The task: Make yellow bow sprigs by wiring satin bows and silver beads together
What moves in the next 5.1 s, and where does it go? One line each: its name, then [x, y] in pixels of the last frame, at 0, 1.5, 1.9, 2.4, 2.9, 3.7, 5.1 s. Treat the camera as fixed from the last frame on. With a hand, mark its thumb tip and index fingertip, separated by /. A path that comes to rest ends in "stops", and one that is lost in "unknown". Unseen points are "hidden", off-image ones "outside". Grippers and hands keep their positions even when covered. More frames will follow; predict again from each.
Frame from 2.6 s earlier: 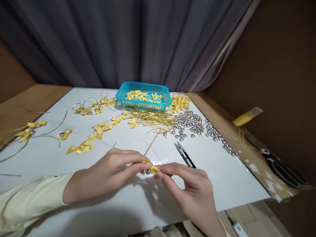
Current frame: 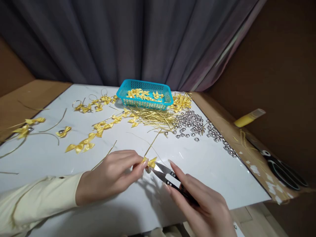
yellow satin bow: [150, 163] [149, 165] [153, 159] [155, 171] [156, 179] [157, 178] [160, 184]
silver bead: [148, 169] [150, 171] [150, 163] [155, 162] [158, 174] hidden hidden
black thread snips: [172, 180] [160, 167] [186, 153] [189, 158] stops
left hand: [143, 162]/[142, 173] [145, 166]/[143, 177] [148, 156]/[147, 169] [144, 168]/[157, 169] [147, 178]/[152, 175] [148, 177]/[154, 175] [150, 172]/[155, 171]
right hand: [172, 187]/[169, 160] [160, 174]/[161, 158] [184, 155]/[187, 155] [172, 172]/[168, 161] [163, 175]/[157, 177] [189, 166]/[177, 164] [162, 175]/[164, 187]

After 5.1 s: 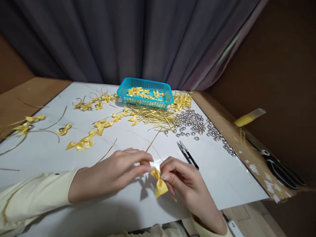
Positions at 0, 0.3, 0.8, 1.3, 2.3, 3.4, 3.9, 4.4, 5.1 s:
yellow satin bow: [159, 181] [153, 175] [153, 175] [154, 169] [152, 179] [151, 182] [151, 181] [148, 180] [149, 175]
left hand: [149, 169]/[154, 169] [157, 182]/[150, 186] [155, 178]/[149, 184] [133, 183]/[150, 173] [150, 168]/[146, 180] [149, 169]/[143, 184] [152, 168]/[142, 187] [150, 166]/[139, 185] [147, 165]/[140, 189]
right hand: [162, 172]/[164, 184] [166, 180]/[157, 187] [168, 177]/[159, 182] [160, 179]/[155, 171] [162, 186]/[157, 196] [154, 180]/[148, 190] [163, 181]/[152, 190] [162, 185]/[148, 177] [163, 185]/[149, 178]

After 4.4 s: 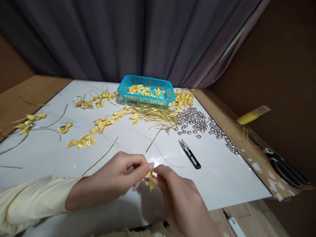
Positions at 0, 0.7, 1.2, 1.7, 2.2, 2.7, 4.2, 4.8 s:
yellow satin bow: [150, 178] [151, 173] [154, 174] [152, 175] [155, 175] [154, 171] [151, 160] [152, 166]
black thread snips: [190, 155] [190, 155] [190, 155] [190, 155] [190, 155] [190, 151] [180, 170] [182, 172]
left hand: [152, 164]/[141, 183] [149, 163]/[142, 187] [151, 164]/[143, 183] [157, 175]/[151, 183] [148, 169]/[152, 181] [135, 189]/[158, 185] [149, 157]/[152, 166] [142, 166]/[153, 167]
right hand: [164, 184]/[150, 176] [165, 183]/[152, 176] [170, 179]/[155, 173] [170, 185]/[159, 187] [174, 174]/[161, 173] [185, 155]/[195, 159] [175, 174]/[171, 157] [172, 177]/[171, 165]

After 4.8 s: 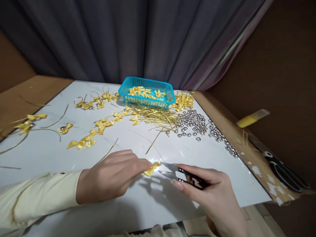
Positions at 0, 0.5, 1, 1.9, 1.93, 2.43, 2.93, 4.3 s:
yellow satin bow: [152, 169] [153, 171] [153, 168] [151, 170] [151, 170] [153, 171] [153, 171] outside
black thread snips: [182, 175] [173, 176] [175, 180] [162, 180] [162, 180] [163, 180] [162, 178] hidden
left hand: [142, 169]/[153, 169] [129, 181]/[151, 174] [130, 184]/[154, 176] [133, 188]/[145, 186] [134, 187]/[145, 187] [137, 181]/[154, 183] [145, 175]/[153, 182] outside/[24, 140]
right hand: [172, 180]/[171, 168] [163, 179]/[163, 173] [166, 182]/[166, 177] [154, 182]/[152, 171] [153, 182]/[151, 171] [157, 181]/[157, 169] [159, 181]/[157, 172] [123, 126]/[107, 118]

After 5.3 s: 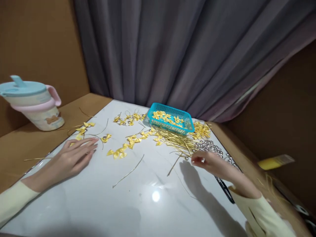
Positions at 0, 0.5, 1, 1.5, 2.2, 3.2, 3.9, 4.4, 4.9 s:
thin gold wire: [174, 165] [170, 169] [172, 167] [171, 166] [182, 166] [183, 158] [186, 165] [182, 174] [183, 169]
left hand: [91, 152]/[98, 147] [154, 169]/[159, 165] [160, 175]/[163, 176] [162, 199]/[174, 186] [189, 186]/[184, 199] [194, 165]/[187, 179] [192, 164]/[193, 173] [192, 184]/[189, 184] [194, 169]/[185, 181]
right hand: [194, 159]/[193, 163] [166, 164]/[169, 159] [174, 163]/[179, 162] [175, 166]/[180, 166] [197, 156]/[192, 149] [197, 167]/[189, 161] [198, 173]/[197, 183] [192, 175]/[192, 183] [191, 174]/[185, 173]

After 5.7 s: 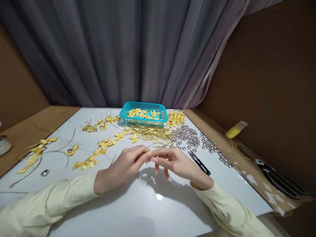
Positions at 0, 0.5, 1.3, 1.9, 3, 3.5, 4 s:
left hand: [151, 153]/[150, 162] [149, 152]/[149, 161] [152, 151]/[146, 163] [151, 150]/[145, 163] [152, 157]/[153, 149] [147, 161]/[154, 155] [149, 161]/[152, 159]
right hand: [150, 159]/[145, 161] [152, 155]/[148, 157] [156, 156]/[150, 158] [156, 156]/[148, 157] [157, 156]/[152, 161] stops

